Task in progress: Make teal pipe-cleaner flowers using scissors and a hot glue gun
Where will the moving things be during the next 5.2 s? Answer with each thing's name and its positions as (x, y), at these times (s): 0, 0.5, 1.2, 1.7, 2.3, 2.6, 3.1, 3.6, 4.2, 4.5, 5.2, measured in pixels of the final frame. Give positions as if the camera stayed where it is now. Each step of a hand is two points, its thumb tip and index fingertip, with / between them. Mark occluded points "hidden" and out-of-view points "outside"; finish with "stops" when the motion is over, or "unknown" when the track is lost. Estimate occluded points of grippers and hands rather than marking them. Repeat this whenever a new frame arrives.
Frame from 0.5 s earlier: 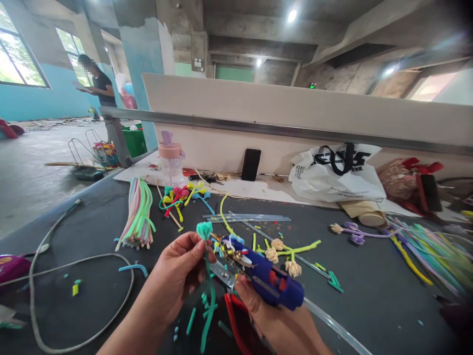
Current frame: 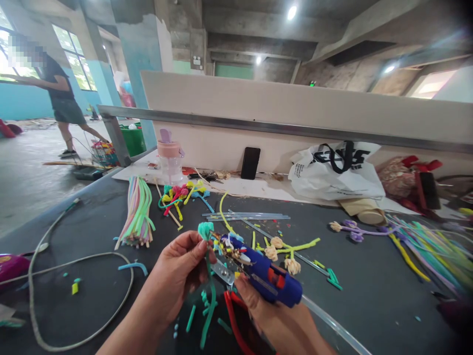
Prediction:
teal pipe-cleaner flower: (205, 233) (204, 232) (204, 232) (203, 233) (202, 234) (202, 233) (130, 214) (50, 222) (127, 222) (197, 245) (213, 247)
blue hot glue gun: (262, 273) (259, 273) (260, 275) (264, 273) (255, 274) (253, 274) (239, 259) (184, 290) (227, 258) (262, 254) (251, 238)
short teal pipe-cleaner piece: (191, 319) (191, 319) (191, 319) (191, 319) (191, 319) (191, 319) (191, 319) (199, 301) (212, 274) (220, 258) (228, 256)
left hand: (210, 241)/(205, 253) (209, 240)/(202, 252) (209, 241)/(202, 250) (208, 241)/(203, 252) (206, 241)/(203, 252) (206, 242)/(201, 251) (145, 225)/(141, 226) (63, 237)/(68, 236) (128, 239)/(131, 244) (200, 257)/(200, 265) (216, 259)/(210, 270)
right hand: (239, 273)/(240, 284) (238, 276)/(241, 292) (237, 276)/(242, 292) (240, 273)/(243, 290) (235, 278)/(239, 289) (236, 277)/(241, 289) (225, 275)/(226, 274) (188, 322)/(191, 309) (204, 289)/(207, 289) (222, 257)/(228, 253) (218, 252)/(224, 248)

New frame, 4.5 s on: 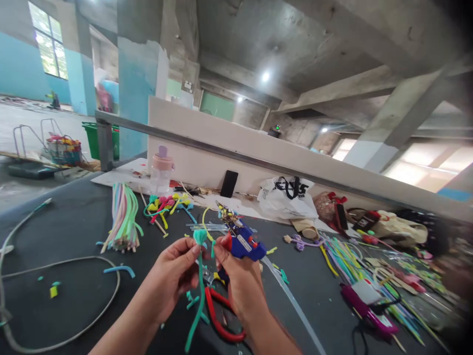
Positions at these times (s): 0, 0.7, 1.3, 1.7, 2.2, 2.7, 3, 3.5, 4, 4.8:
teal pipe-cleaner flower: (200, 238) (207, 242) (216, 250) (215, 250) (215, 251) stops
blue hot glue gun: (242, 242) (234, 235) (248, 243) (252, 244) (241, 249) (236, 253) (236, 251) (235, 251) (238, 248) (232, 254)
short teal pipe-cleaner piece: (213, 248) (217, 249) (220, 250) (224, 248) hidden hidden hidden hidden hidden hidden
left hand: (203, 245)/(200, 253) (211, 249)/(205, 257) (219, 257)/(214, 261) (218, 257)/(214, 261) (218, 257)/(213, 265) (218, 256)/(215, 266) (220, 258)/(215, 267) (218, 256)/(215, 265) (218, 254)/(210, 269) (219, 256)/(211, 273)
right hand: (218, 244)/(220, 244) (211, 244)/(214, 243) (227, 241)/(228, 242) (231, 241)/(232, 243) (224, 246)/(224, 252) (225, 251)/(222, 249) (223, 252)/(223, 244) (222, 252)/(221, 251) (224, 247)/(223, 242) (224, 256)/(221, 255)

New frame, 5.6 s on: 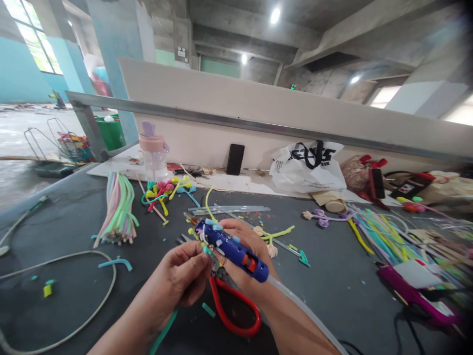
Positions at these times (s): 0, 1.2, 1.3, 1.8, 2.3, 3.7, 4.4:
blue hot glue gun: (233, 250) (238, 234) (238, 235) (235, 236) (232, 238) (231, 236) (238, 232)
right hand: (218, 251)/(212, 245) (219, 238)/(224, 242) (218, 238)/(224, 241) (220, 238)/(222, 243) (217, 239)/(220, 243) (216, 245)/(212, 245) (218, 241)/(214, 236)

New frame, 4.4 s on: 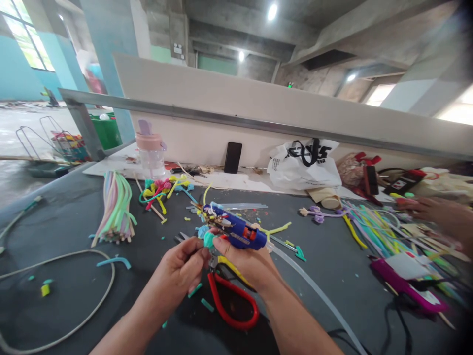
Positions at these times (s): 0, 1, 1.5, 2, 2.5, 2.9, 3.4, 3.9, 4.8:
teal pipe-cleaner flower: (208, 241) (209, 241) (199, 231) (176, 229) (175, 228) (175, 226) (173, 224) (176, 225) (186, 228)
blue hot glue gun: (236, 229) (233, 231) (254, 222) (243, 240) (237, 241) (237, 240) (234, 239) (233, 238) (252, 229)
left hand: (212, 248)/(205, 265) (211, 246)/(204, 267) (197, 241)/(199, 256) (175, 239)/(177, 239) (176, 237)/(178, 237) (175, 237)/(175, 237) (174, 239)/(175, 246) (175, 242)/(176, 244) (183, 240)/(184, 252)
right hand: (216, 237)/(212, 232) (216, 237)/(217, 239) (231, 232)/(229, 231) (222, 265)/(225, 263) (218, 270)/(224, 267) (217, 265)/(223, 263) (211, 261)/(209, 255) (212, 260)/(210, 253) (222, 246)/(223, 241)

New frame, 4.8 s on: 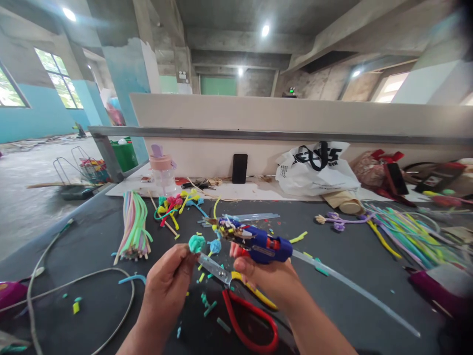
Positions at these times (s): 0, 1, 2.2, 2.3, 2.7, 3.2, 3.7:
teal pipe-cleaner flower: (197, 245) (217, 256) (216, 254) (215, 253) (216, 256) (216, 254) (210, 255)
blue hot glue gun: (260, 244) (246, 247) (243, 248) (242, 248) (240, 250) (238, 249) (253, 241)
left hand: (194, 258)/(195, 269) (211, 271)/(214, 280) (212, 268)/(213, 275) (212, 265)/(213, 274) (212, 269)/(215, 274) (211, 270)/(211, 287) (213, 268)/(217, 270)
right hand: (231, 262)/(232, 257) (218, 266)/(222, 255) (218, 261)/(221, 254) (217, 262)/(221, 252) (217, 261)/(223, 254) (217, 261)/(222, 253) (227, 252)/(228, 256)

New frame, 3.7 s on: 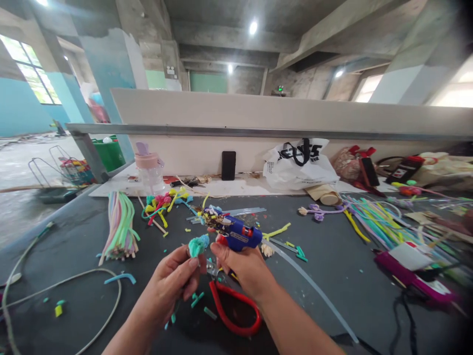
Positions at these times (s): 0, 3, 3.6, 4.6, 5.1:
teal pipe-cleaner flower: (196, 248) (191, 240) (183, 235) (169, 228) (169, 228)
blue hot glue gun: (236, 232) hidden (229, 237) (215, 248) (215, 247)
left hand: (198, 259)/(203, 261) (188, 246)/(187, 258) (180, 241)/(180, 250) (168, 236)/(170, 242) (168, 235)/(170, 242)

